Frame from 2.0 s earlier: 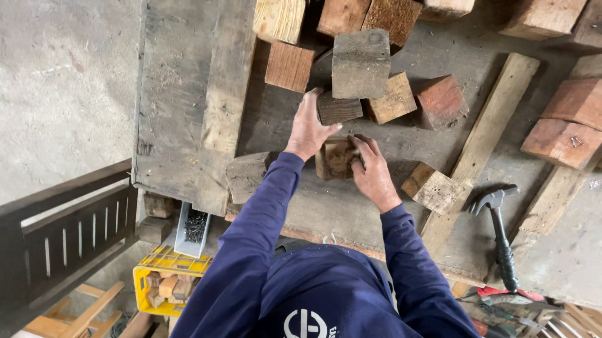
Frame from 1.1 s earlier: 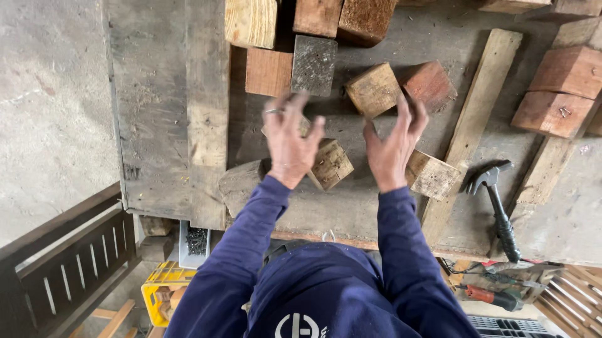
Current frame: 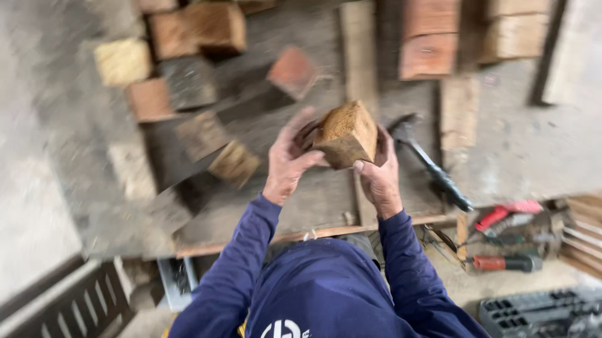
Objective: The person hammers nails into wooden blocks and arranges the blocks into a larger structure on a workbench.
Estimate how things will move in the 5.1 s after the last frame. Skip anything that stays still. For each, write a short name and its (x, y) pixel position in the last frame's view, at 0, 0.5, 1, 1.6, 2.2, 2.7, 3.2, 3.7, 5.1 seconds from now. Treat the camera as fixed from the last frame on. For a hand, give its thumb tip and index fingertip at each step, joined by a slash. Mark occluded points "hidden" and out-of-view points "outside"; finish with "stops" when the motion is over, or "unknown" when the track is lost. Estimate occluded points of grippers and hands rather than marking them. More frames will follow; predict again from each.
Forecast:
golden-brown wooden block: (346, 135) (559, 114) (573, 65) (567, 69) (572, 51) (568, 57) (572, 36) (587, 24) (583, 12)
light tan wooden block with nail marks: (517, 36) (517, 36) (543, 31) (539, 25) (539, 25) (539, 25) (539, 25) (545, 3) outside
light brown wooden block: (517, 6) (517, 6) (517, 6) (517, 6) (517, 6) (517, 6) outside outside outside
left hand: (319, 159)/(309, 117) (489, 114)/(485, 93) (551, 43)/(541, 16) (553, 36)/(524, 29) (561, 36)/(527, 24) (547, 27)/outside outside outside outside
right hand: (352, 165)/(370, 123) (520, 134)/(577, 125) (526, 88)/(581, 81) (570, 88)/(555, 87) (555, 76)/(558, 73) (524, 82)/(591, 71) (522, 62)/(579, 49) (538, 49)/(594, 40) (532, 41)/(599, 24)

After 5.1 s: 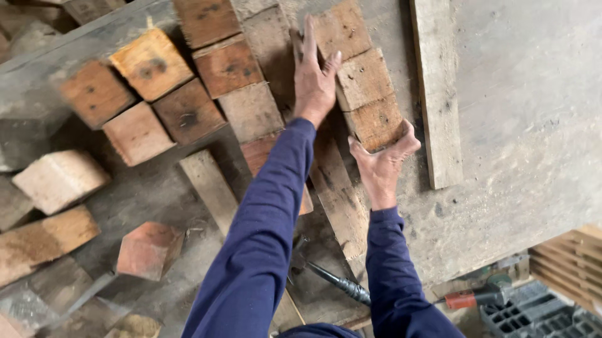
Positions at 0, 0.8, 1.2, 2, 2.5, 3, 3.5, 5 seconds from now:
golden-brown wooden block: (377, 123) hidden hidden hidden hidden (398, 128) stops
salmon-orange grained wooden block: outside outside outside outside outside (223, 329) (427, 225) hidden
light tan wooden block with nail marks: (363, 80) hidden hidden hidden hidden (383, 84) stops
light brown wooden block: (340, 31) hidden hidden hidden hidden hidden (349, 63) (349, 63)
left hand: (337, 51)/(305, 19) outside/(155, 331) outside outside outside/(43, 332) outside/(172, 305) (401, 273)/(402, 214) outside
right hand: (352, 142)/(408, 121) (185, 332)/(152, 323) outside outside outside outside/(253, 301) (399, 255)/(461, 231) outside

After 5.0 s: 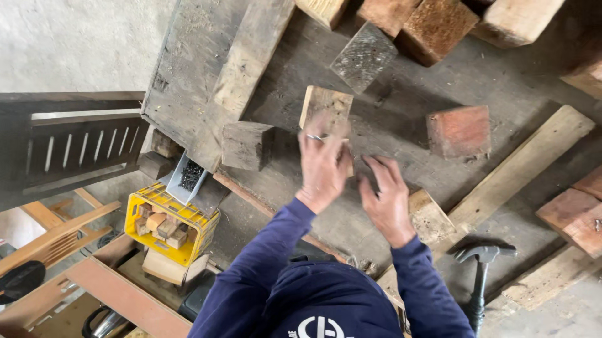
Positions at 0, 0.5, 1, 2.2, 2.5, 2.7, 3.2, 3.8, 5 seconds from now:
reddish-brown wooden block: (386, 12) (386, 12) (376, 18) (548, 293) outside outside (594, 331) (576, 324) (576, 324)
pale pinkish wooden block: (517, 19) (517, 19) (517, 19) (517, 19) (517, 19) (517, 19) (517, 19) (517, 19) (522, 242)
dark grey speckled wooden block: (363, 58) (358, 59) hidden hidden (348, 100) stops
left hand: (344, 143)/(343, 118) (378, 77)/(370, 32) (378, 53)/outside (517, 296)/(533, 262) outside outside outside (518, 279)/(518, 267) (542, 244)/(547, 215)
right hand: (364, 174)/(366, 154) (388, 100)/(402, 78) (431, 23)/outside (516, 311)/(588, 319) outside (573, 326)/outside (562, 323)/outside (508, 282)/(536, 270) (516, 284)/(583, 274)

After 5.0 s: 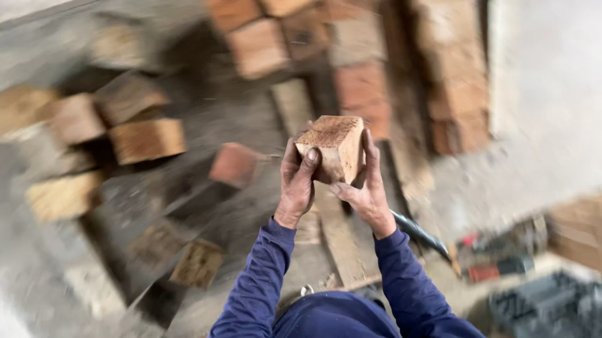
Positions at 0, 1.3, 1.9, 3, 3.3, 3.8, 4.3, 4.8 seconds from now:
salmon-orange grained wooden block: (459, 97) (459, 97) (459, 97) (459, 97) (464, 84) (461, 84) (462, 90) (487, 102)
reddish-brown wooden block: (460, 132) (460, 132) (460, 132) (460, 132) (460, 132) (460, 132) (465, 129) (509, 135)
pale pinkish wooden block: (331, 148) (473, 182) (458, 170) (473, 156) (472, 158) (477, 156) (481, 156) (509, 160)
left hand: (313, 152)/(311, 126) (469, 160)/(480, 143) (452, 164)/(447, 138) (476, 81)/(465, 51) (473, 85)/(444, 67) (468, 87)/(444, 75) (478, 81)/(447, 74) (512, 100)/(489, 71)
right hand: (334, 186)/(366, 133) (457, 198)/(511, 176) (443, 188)/(495, 167) (457, 167)/(506, 146) (455, 171)/(507, 149) (459, 168)/(513, 147) (465, 149)/(509, 121) (501, 152)/(547, 130)

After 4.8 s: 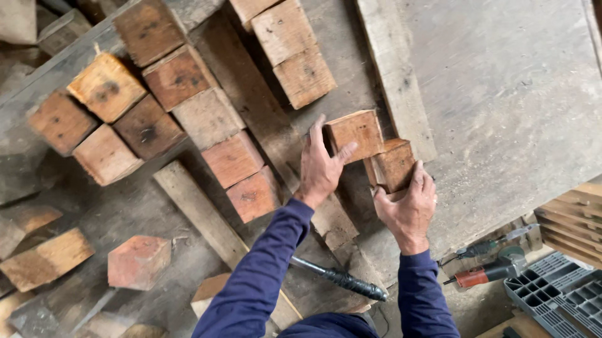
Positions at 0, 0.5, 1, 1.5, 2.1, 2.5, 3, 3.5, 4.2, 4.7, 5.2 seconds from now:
salmon-orange grained wooden block: (355, 136) (368, 149) (386, 135) (353, 60) outside outside outside hidden hidden hidden hidden
reddish-brown wooden block: (391, 166) (391, 175) (441, 124) outside (338, 1) (338, 1) (338, 1) hidden hidden hidden hidden
pale pinkish wooden block: (395, 195) (411, 179) (426, 164) (383, 60) (350, 48) (357, 58) (360, 67) stops
tan wooden block with a dark face: (21, 228) (21, 228) (21, 228) (21, 228) (21, 228) (21, 228) (21, 228) (21, 228) (21, 228) (21, 228) (20, 206)
short pale grey plank: (396, 73) (397, 62) (449, 132) stops
left hand: (355, 143)/(323, 117) (410, 55)/(387, 36) (388, 159)/(385, 99) unknown
right hand: (381, 189)/(420, 160) (380, 196)/(426, 164) (426, 148)/(476, 115) (381, 34)/outside (351, 13)/outside (375, 47)/(373, 33) (326, 130)/(319, 113) (217, 274)/(198, 262) (69, 257)/(50, 246) (69, 232)/(60, 221) (75, 204)/(31, 191)

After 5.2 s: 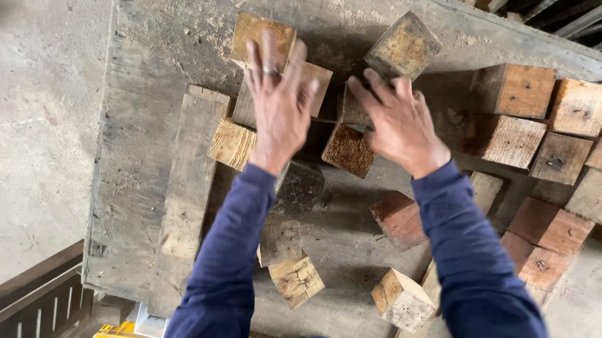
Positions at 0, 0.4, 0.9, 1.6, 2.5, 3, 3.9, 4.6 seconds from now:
tan wooden block with a dark face: (362, 103) (424, 132) (407, 317) outside outside (430, 337) outside outside
left hand: (313, 78)/(300, 41) (354, 199)/(332, 148) outside/(401, 293) outside/(409, 330) outside/(410, 322) outside/(410, 327) stops
right hand: (369, 136)/(357, 85) (429, 146)/(461, 106) outside/(414, 314) outside outside outside outside outside

